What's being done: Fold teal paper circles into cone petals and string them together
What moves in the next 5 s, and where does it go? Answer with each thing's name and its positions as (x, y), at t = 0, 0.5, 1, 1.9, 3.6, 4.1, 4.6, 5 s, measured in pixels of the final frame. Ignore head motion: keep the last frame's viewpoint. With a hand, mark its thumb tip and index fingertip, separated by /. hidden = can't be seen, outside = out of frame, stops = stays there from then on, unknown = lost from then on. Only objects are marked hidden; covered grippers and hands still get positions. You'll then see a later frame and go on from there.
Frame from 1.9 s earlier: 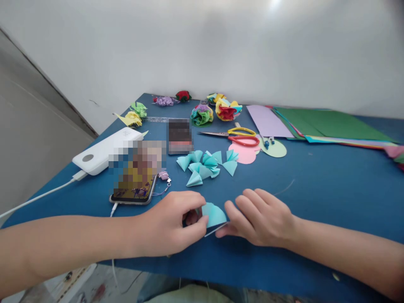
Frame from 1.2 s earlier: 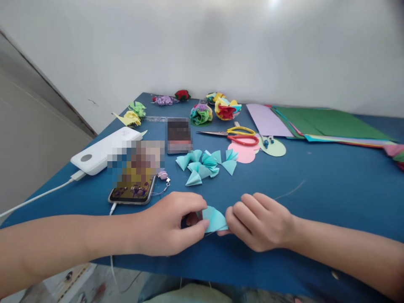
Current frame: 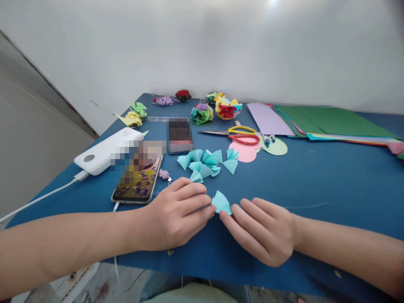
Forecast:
teal paper petal: (221, 203) (215, 200) (214, 207) (215, 212) (208, 200) stops
thin silver wire: (275, 209) (266, 206) (266, 205) (268, 204) (276, 202) (273, 202) (275, 202) (288, 216)
right hand: (234, 235)/(223, 216) (235, 225)/(225, 210) (233, 223)/(226, 210) (239, 235)/(225, 218) (240, 240)/(222, 216) (245, 249)/(222, 221) (240, 248)/(221, 219) (236, 245)/(219, 218)

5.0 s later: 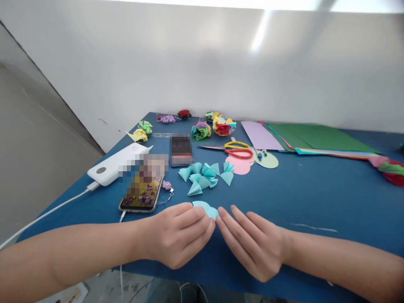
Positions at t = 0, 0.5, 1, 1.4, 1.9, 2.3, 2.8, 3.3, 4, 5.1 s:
thin silver wire: (275, 221) (279, 223) (280, 223) (274, 220) (270, 219) (267, 218) (268, 219) (265, 218) (260, 222) (265, 219)
left hand: (207, 238)/(214, 226) (207, 233)/(214, 220) (207, 229)/(212, 221) (206, 227)/(210, 219) (207, 232)/(214, 221) (206, 234)/(213, 223) (206, 237)/(213, 225) (204, 241)/(212, 227) (203, 242)/(210, 228) (204, 236)/(211, 224)

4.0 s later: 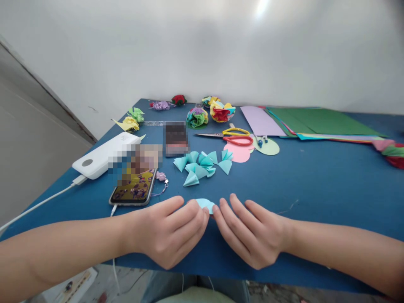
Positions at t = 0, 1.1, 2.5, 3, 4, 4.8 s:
teal paper petal: (205, 205) (205, 199) (207, 200) (210, 199) stops
thin silver wire: (260, 212) (266, 209) (261, 202) (263, 207) (267, 209) (268, 214)
left hand: (199, 236)/(207, 220) (200, 230)/(208, 216) (202, 225)/(208, 214) (203, 215)/(204, 207) (208, 202)/(200, 205) (207, 198)/(203, 203)
right hand: (228, 239)/(214, 214) (225, 235)/(214, 210) (224, 234)/(214, 211) (225, 230)/(216, 209) (224, 227)/(216, 210) (224, 217)/(216, 210)

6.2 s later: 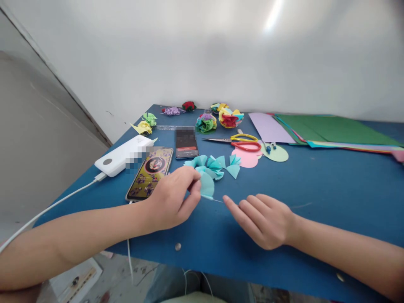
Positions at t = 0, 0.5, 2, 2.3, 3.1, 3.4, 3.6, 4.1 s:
teal paper petal: (206, 187) (215, 196) (224, 209) (222, 206) (217, 205) (218, 203) (217, 203) (219, 195)
thin silver wire: (265, 206) (266, 203) (271, 212) (270, 211) (271, 209) (273, 209) stops
left hand: (198, 186)/(198, 191) (208, 207)/(213, 200) (214, 225)/(225, 216) (212, 219)/(223, 212) (212, 216)/(219, 210) (211, 216)/(219, 210) (212, 215)/(220, 210) (210, 209)/(216, 203)
right hand: (237, 218)/(226, 203) (240, 206)/(229, 193) (228, 219)/(237, 208) (228, 215)/(235, 208) (245, 239)/(226, 214) (244, 236)/(229, 213) (238, 232)/(228, 211) (238, 223)/(228, 209)

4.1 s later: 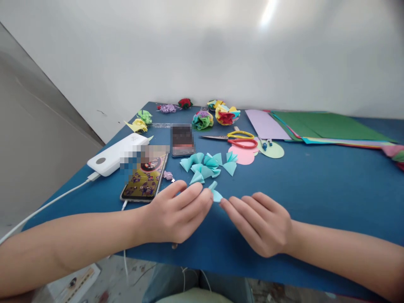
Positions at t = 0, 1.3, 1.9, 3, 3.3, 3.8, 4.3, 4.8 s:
teal paper petal: (215, 193) (212, 202) (208, 196) (209, 193) (210, 196) (209, 192) (210, 194) (211, 195)
thin silver wire: (268, 204) (269, 202) (256, 199) (260, 203) (262, 203) (263, 204) (269, 204) (276, 203)
left hand: (206, 207)/(212, 201) (208, 215)/(216, 210) (208, 220)/(214, 211) (208, 215)/(214, 207) (207, 215)/(213, 209) (211, 215)/(215, 207) (212, 227)/(214, 212) (211, 216)/(213, 207)
right hand: (234, 220)/(224, 206) (238, 238)/(222, 214) (226, 229)/(218, 208) (222, 225)/(217, 206) (225, 232)/(219, 209) (222, 226)/(217, 206) (219, 224)/(218, 206) (219, 222)/(217, 205)

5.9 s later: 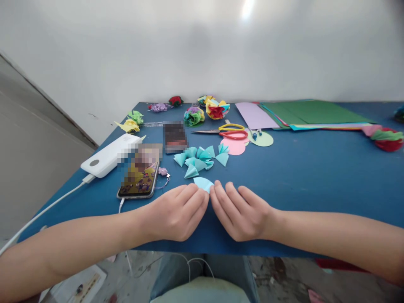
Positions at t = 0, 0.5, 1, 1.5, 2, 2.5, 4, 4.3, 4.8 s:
thin silver wire: (260, 186) (264, 183) (270, 184) (268, 180) (259, 178) (270, 184) (255, 190) (257, 191) (260, 191)
left hand: (204, 208)/(207, 199) (204, 210)/(207, 199) (204, 209)/(207, 199) (202, 207)/(206, 199) (203, 204)/(206, 197) (201, 204)/(205, 195) (197, 194)/(203, 188) (199, 192)/(203, 189) (202, 189)/(206, 187)
right hand: (215, 207)/(212, 194) (215, 208)/(212, 194) (214, 208)/(212, 193) (215, 210)/(211, 194) (215, 210)/(211, 194) (214, 207)/(211, 193) (211, 200)/(209, 188) (212, 193)/(211, 187) (219, 197)/(212, 187)

